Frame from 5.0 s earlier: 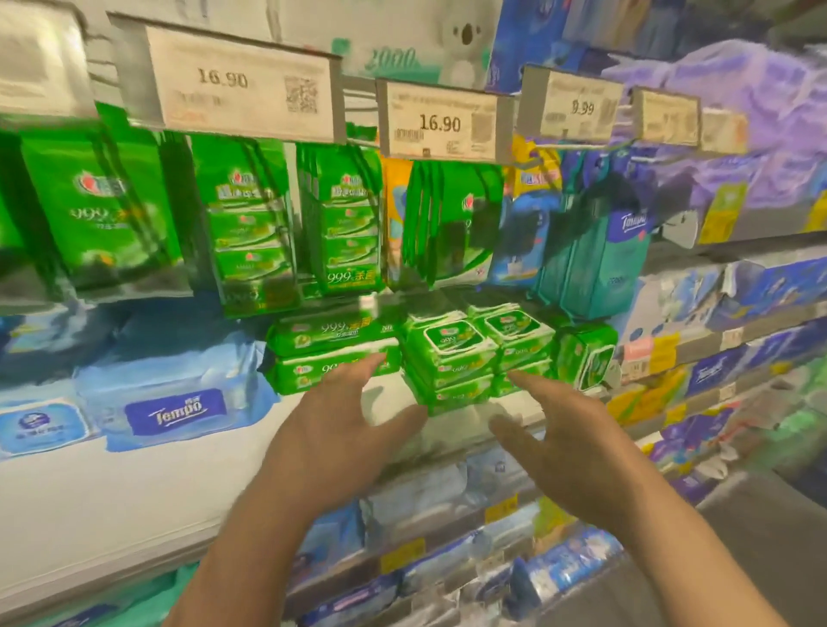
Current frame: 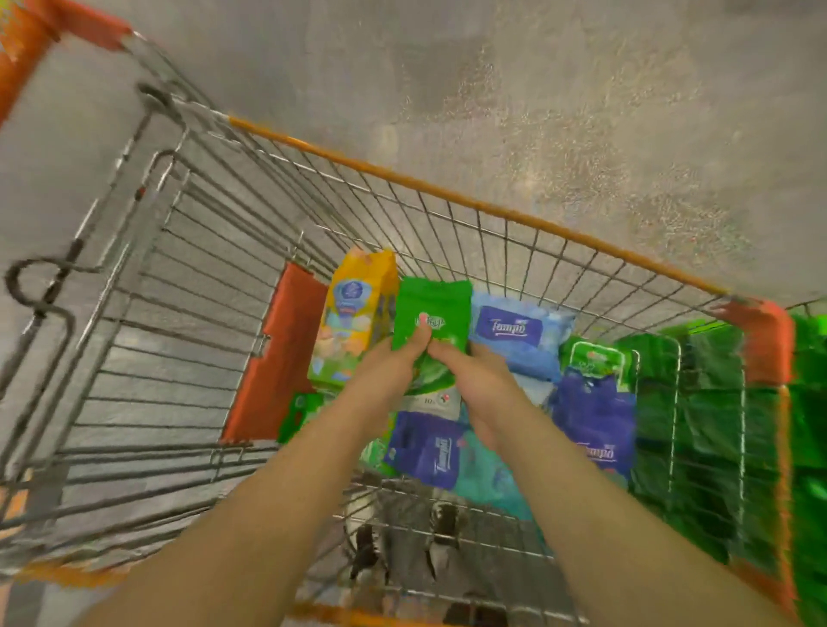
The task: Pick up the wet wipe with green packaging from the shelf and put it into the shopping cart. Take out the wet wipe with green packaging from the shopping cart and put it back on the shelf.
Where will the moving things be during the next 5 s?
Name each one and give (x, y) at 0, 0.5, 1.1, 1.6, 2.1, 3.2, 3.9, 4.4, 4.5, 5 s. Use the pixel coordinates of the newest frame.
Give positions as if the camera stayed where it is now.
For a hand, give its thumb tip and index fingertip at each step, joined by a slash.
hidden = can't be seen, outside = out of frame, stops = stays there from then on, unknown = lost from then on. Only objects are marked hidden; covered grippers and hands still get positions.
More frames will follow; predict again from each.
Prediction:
green wet wipe pack: (430, 346) (418, 335) (418, 339) (418, 339) (418, 339) (418, 339) (419, 335) (458, 323) (478, 310) hidden
left hand: (430, 329)/(439, 333) (416, 317)/(408, 331) (415, 340)/(409, 338) (374, 77)/outside unknown

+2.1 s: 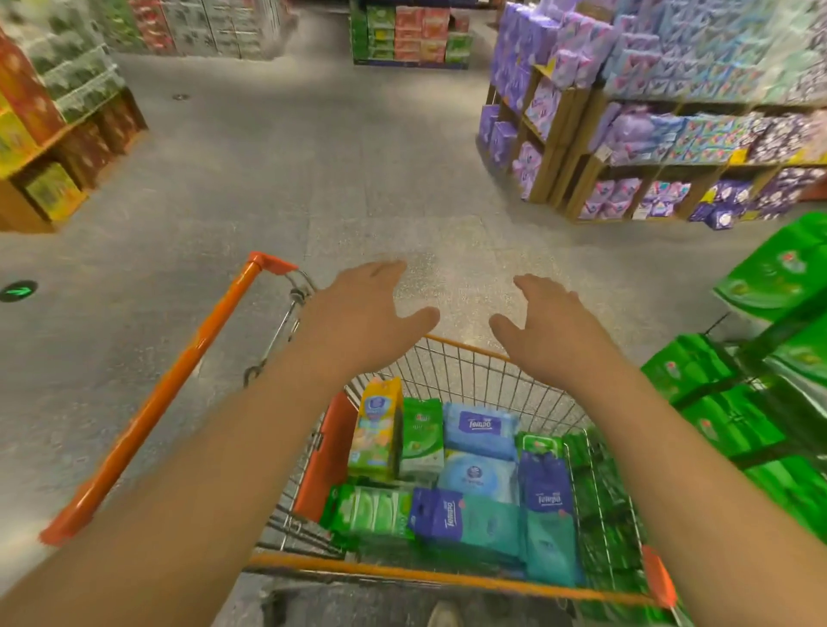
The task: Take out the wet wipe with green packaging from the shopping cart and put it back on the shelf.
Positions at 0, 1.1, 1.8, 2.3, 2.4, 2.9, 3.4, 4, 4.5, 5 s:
green wet wipe pack: (421, 437) (421, 437) (423, 431) (456, 406) (470, 390) (558, 351) outside hidden hidden hidden
left hand: (440, 302)/(405, 250) (426, 404)/(406, 419) (441, 414)/(430, 434) (473, 390)/(464, 403) (494, 365)/(473, 383) (592, 337)/(591, 350) outside unknown
right hand: (494, 312)/(519, 271) (441, 437)/(450, 450) (426, 435)/(434, 440) (460, 406)/(459, 410) (475, 384)/(472, 388) (561, 340)/(543, 343) outside unknown

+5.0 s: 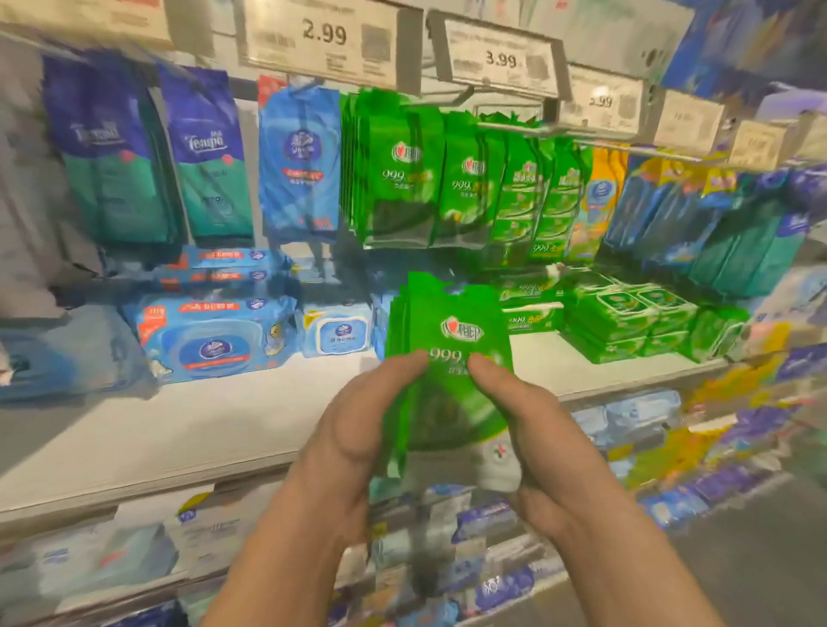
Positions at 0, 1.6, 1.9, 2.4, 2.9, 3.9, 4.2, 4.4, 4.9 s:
green wet wipe pack: (455, 384) (556, 212) (560, 213) (531, 216) (482, 195) (494, 180) (494, 180) (494, 180) hidden
green wet wipe pack: hidden (441, 291) (451, 282) (426, 269) (427, 276) (536, 239) (559, 210) (548, 220) (503, 203)
left hand: (445, 360)/(461, 379) (439, 267)/(452, 286) (465, 262)/(442, 257) (430, 256)/(430, 248) (435, 260)/(427, 252) (462, 272)/(448, 253) (470, 277)/(453, 253) (467, 278)/(449, 254) (434, 274)/(427, 259)
right hand: (463, 366)/(433, 371) (571, 216)/(580, 208) (586, 207)/(582, 202) (546, 212)/(540, 235) (492, 206)/(490, 219) (552, 247)/(539, 237) (572, 216)/(558, 209) (558, 224)/(548, 223) (516, 207)/(520, 225)

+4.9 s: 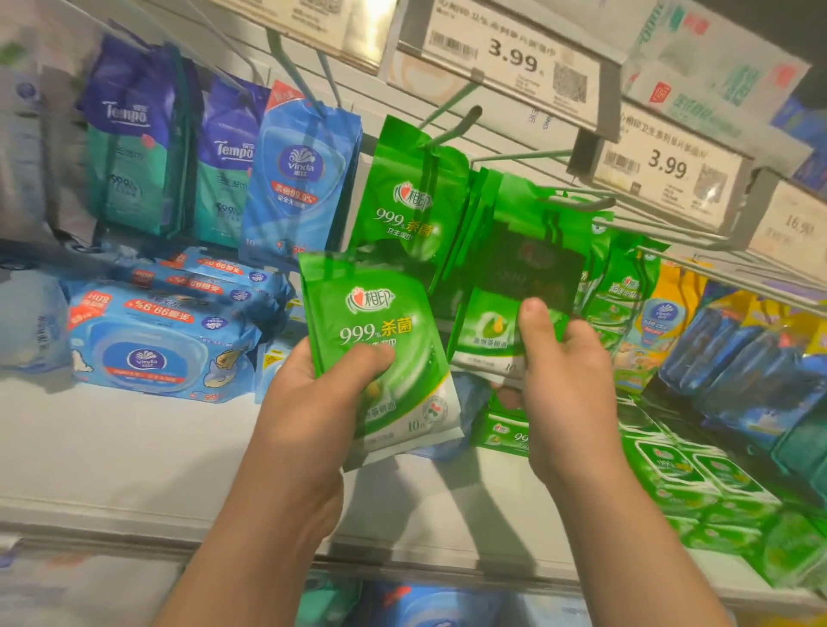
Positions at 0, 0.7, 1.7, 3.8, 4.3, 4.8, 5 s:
green wet wipe pack: (519, 284) (504, 265) (504, 265) hidden hidden hidden hidden
green wet wipe pack: (381, 352) (396, 340) (593, 319) (510, 243) (510, 243) hidden hidden
green wet wipe pack: hidden hidden (425, 350) (592, 315) (553, 299) (522, 285) (510, 293)
left hand: (393, 345)/(392, 324) (413, 347)/(411, 312) (438, 353)/(447, 317) (587, 378)/(591, 356) (510, 362)/(500, 374) (486, 352)/(446, 396) (476, 406)/(457, 390)
right hand: (534, 293)/(538, 319) (513, 341)/(521, 350) (606, 366)/(607, 361) (600, 375)/(557, 355) (539, 381)/(520, 414) (521, 353)/(502, 402) (500, 388)/(490, 417)

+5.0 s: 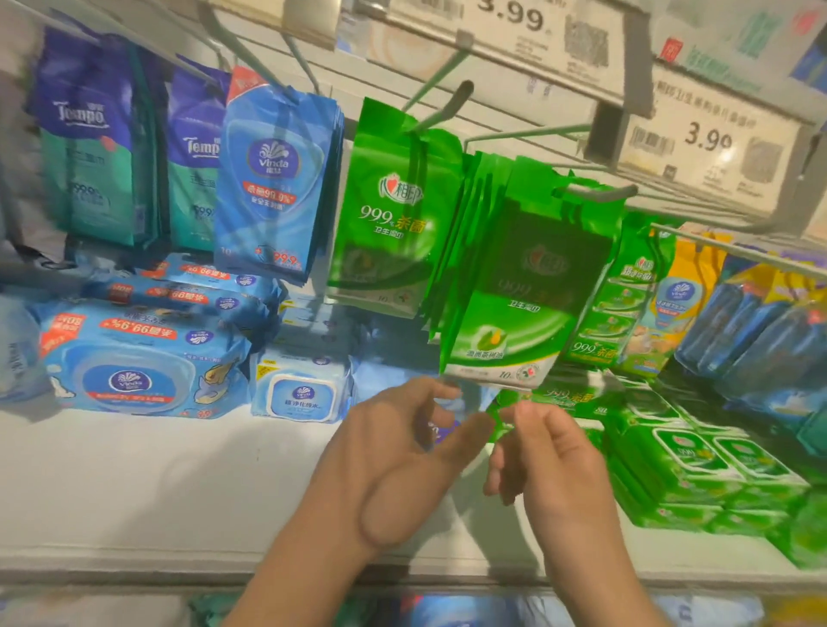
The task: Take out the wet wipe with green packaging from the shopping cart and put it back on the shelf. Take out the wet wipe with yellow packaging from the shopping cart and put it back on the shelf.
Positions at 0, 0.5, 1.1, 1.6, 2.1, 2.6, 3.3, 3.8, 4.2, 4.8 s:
left hand: (485, 424)/(463, 400) (496, 571)/(435, 435) outside unknown
right hand: (510, 396)/(501, 426) (513, 576)/(535, 504) outside unknown

